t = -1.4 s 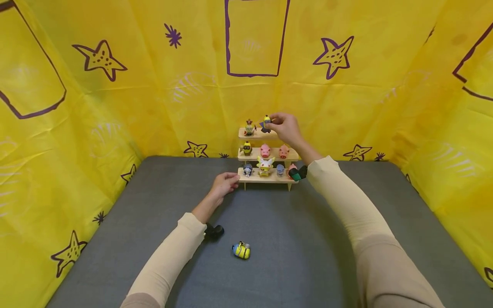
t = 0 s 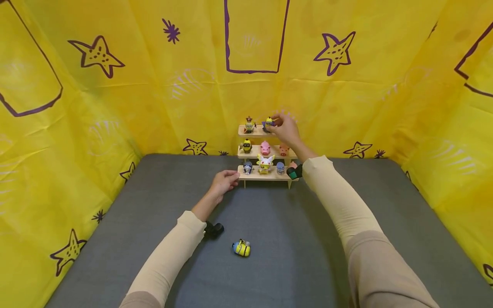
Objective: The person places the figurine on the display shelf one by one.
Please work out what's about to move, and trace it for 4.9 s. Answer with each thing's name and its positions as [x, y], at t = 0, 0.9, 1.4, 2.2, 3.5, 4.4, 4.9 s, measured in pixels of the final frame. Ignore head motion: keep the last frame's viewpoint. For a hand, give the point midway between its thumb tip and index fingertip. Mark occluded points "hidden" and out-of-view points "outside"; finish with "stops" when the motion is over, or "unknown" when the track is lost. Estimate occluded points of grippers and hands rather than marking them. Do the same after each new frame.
right hand: [267, 122] [260, 168] [249, 205] [243, 247] [239, 256] stops

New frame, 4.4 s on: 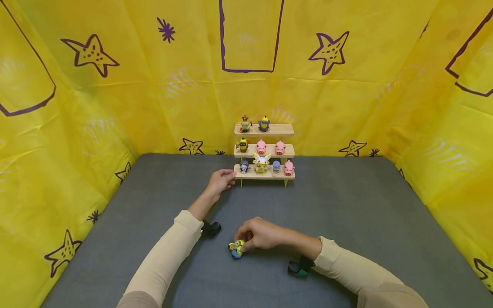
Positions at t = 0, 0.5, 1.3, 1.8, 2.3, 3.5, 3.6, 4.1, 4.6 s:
yellow minion figurine in blue overalls: [236, 249] [236, 252] [240, 222] [256, 180] [263, 162] [283, 129] [284, 127] stops
right hand: [235, 250] [235, 254] [238, 222] [253, 180] [262, 161] [283, 127] [283, 125] [281, 122] [280, 120]

